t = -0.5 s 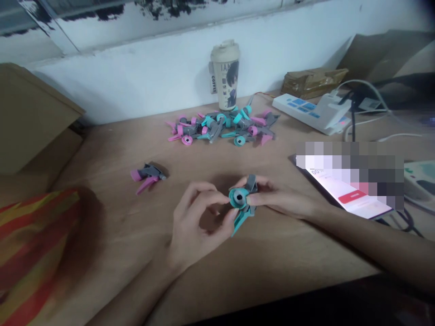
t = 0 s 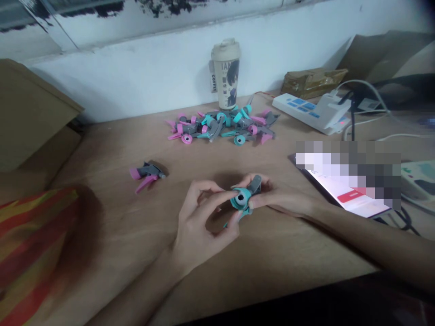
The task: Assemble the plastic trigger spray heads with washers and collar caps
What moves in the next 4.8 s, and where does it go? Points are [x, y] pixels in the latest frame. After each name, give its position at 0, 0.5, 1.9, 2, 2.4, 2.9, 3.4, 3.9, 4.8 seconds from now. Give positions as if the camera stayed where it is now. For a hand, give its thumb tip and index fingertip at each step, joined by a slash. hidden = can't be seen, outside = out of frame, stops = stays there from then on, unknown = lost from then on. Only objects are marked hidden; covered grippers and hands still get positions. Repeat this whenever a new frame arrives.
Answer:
teal and grey spray head: [245, 198] [251, 210] [257, 221] [258, 219] [257, 217] [254, 206] [244, 192] [249, 192] [241, 196]
white washer: [241, 197] hidden hidden hidden hidden [234, 202] [226, 188] [225, 187] [245, 202]
left hand: [231, 212]/[238, 197] [227, 208]/[241, 203] [232, 221]/[242, 218] [232, 220]/[240, 217] [236, 215]/[244, 216] [220, 198]/[227, 201] [217, 196]/[229, 187] [215, 198]/[226, 194] [238, 219]/[253, 213]
right hand: [247, 206]/[238, 194] [246, 209]/[241, 202] [248, 217]/[240, 213] [247, 214]/[239, 212] [247, 213]/[239, 210] [242, 183]/[240, 198] [244, 195]/[240, 186] [241, 207]/[237, 187] [239, 215]/[242, 199]

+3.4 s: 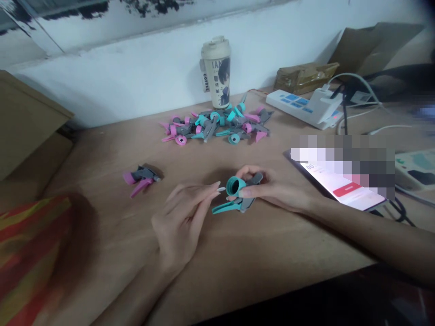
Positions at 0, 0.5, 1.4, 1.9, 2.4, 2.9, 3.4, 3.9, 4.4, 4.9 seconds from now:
teal and grey spray head: [239, 192] [245, 192] [237, 197] [235, 200] [237, 207] [236, 205] [230, 193] [194, 180] [137, 182] [143, 185]
white washer: [221, 189] [219, 189] [240, 202] [238, 206] [237, 204] [235, 203] [234, 201] hidden hidden hidden
left hand: [212, 198]/[223, 188] [210, 200]/[220, 195] [234, 220]/[249, 213] [230, 210]/[237, 207] [232, 215]/[236, 213] [232, 212]/[230, 218] [239, 213]/[228, 198] [197, 193]/[189, 183] [139, 196]/[133, 187] [212, 142]/[196, 134]
right hand: [239, 195]/[235, 187] [236, 207]/[232, 187] [236, 216]/[238, 199] [236, 216]/[235, 202] [235, 217]/[235, 209] [235, 216]/[236, 215] [236, 203]/[238, 200] [228, 212]/[225, 185] [232, 204]/[231, 189] [233, 195]/[236, 180]

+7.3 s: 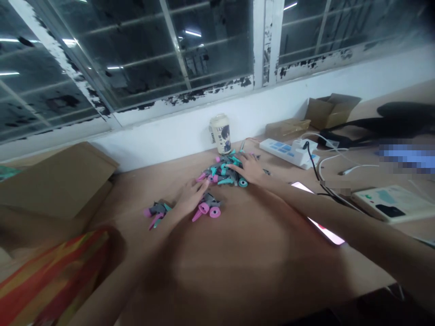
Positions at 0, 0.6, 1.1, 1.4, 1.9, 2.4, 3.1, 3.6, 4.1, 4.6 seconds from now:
pink and grey spray head: [209, 206] [209, 206] [224, 203] [228, 213] [247, 205] [244, 218] [248, 219] [246, 228] [245, 232] [243, 228]
white washer: [215, 212] [215, 212] [229, 205] [235, 204] [246, 201] [242, 216] [245, 220] hidden hidden hidden
left hand: [206, 183]/[206, 182] [227, 193]/[218, 182] [224, 211]/[223, 198] [232, 225]/[230, 213] [235, 213]/[235, 207] [220, 216]/[226, 210] [234, 228]/[237, 217] [244, 235]/[243, 224] [245, 237]/[245, 225] [243, 232]/[243, 223]
right hand: [229, 166]/[234, 156] [237, 193]/[240, 171] [236, 219]/[231, 192] [226, 225]/[221, 200] [242, 212]/[243, 199] [239, 231]/[238, 216] [246, 222]/[246, 219] [243, 234]/[245, 229] [242, 239]/[245, 234] [241, 235]/[243, 230]

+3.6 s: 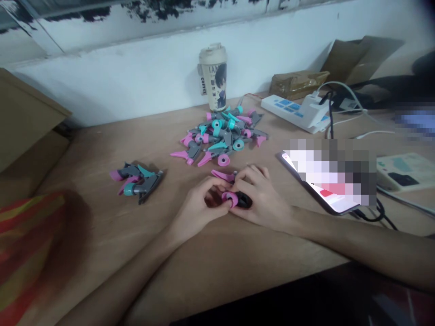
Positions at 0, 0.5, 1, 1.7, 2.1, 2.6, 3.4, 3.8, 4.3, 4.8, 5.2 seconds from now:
pink and grey spray head: [234, 195] [232, 199] [230, 195] [237, 191] [237, 191] [234, 184] [233, 188] [235, 190] [236, 191] [236, 190] [233, 174]
white washer: hidden hidden hidden hidden [226, 192] [223, 182] [227, 190] [230, 193] [231, 186] [233, 179] [234, 174]
left hand: [232, 202]/[231, 191] [233, 204]/[234, 191] [231, 200]/[231, 189] [226, 197]/[226, 195] [218, 193]/[217, 198] [220, 187]/[222, 193] [223, 194]/[215, 198] [224, 197]/[225, 197] [225, 198]/[226, 197] [229, 199]/[229, 205] [199, 178]/[204, 179]
right hand: [230, 202]/[233, 196] [228, 207]/[232, 201] [228, 203]/[230, 198] [232, 196]/[237, 192] [229, 197]/[236, 192] [228, 196]/[229, 178] [226, 200]/[225, 183] [228, 202]/[227, 186] [228, 201]/[228, 187] [228, 199]/[229, 188] [224, 190]/[229, 174]

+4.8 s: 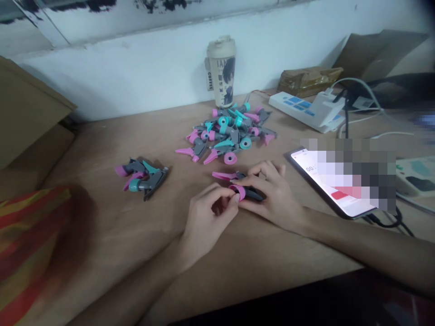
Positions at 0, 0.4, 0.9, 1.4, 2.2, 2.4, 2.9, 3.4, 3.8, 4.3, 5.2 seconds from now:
pink and grey spray head: [242, 189] [242, 171] [147, 161] [157, 187] stops
teal and grey spray head: hidden hidden hidden hidden hidden hidden hidden hidden [236, 130] [241, 180] [239, 183]
left hand: [236, 199]/[236, 205] [205, 176]/[210, 177] [228, 201]/[229, 191] [231, 199]/[230, 189] [199, 177]/[201, 179] [202, 180]/[204, 181] [203, 179]/[204, 180] [204, 178]/[205, 174] [203, 174]/[200, 164] [239, 196]/[232, 176] [231, 199]/[233, 188]
right hand: [236, 199]/[236, 187] [232, 189]/[237, 172] [120, 176]/[133, 159] [131, 215]/[131, 174] [230, 141]/[225, 139] [220, 147]/[216, 140] [226, 143]/[225, 141] [229, 134]/[230, 135] [228, 143]/[227, 142] [246, 159]/[231, 170] [237, 172]/[232, 166]

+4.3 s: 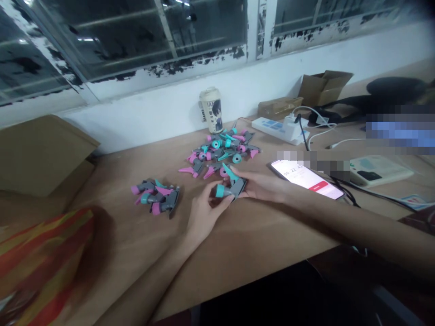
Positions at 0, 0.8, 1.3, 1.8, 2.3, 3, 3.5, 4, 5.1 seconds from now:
left hand: [231, 198]/[225, 185] [226, 203]/[226, 194] [230, 204]/[229, 199] [223, 204]/[230, 193] [215, 194]/[211, 190] [216, 197]/[208, 194] [212, 194]/[205, 193] [216, 191]/[214, 192] [219, 200]/[224, 198]
right hand: [231, 169]/[222, 178] [227, 180]/[225, 177] [228, 184]/[230, 179] [228, 181]/[237, 180] [226, 187]/[234, 185] [226, 202]/[228, 194] [228, 200]/[231, 195] [229, 202]/[228, 191] [231, 205]/[226, 195]

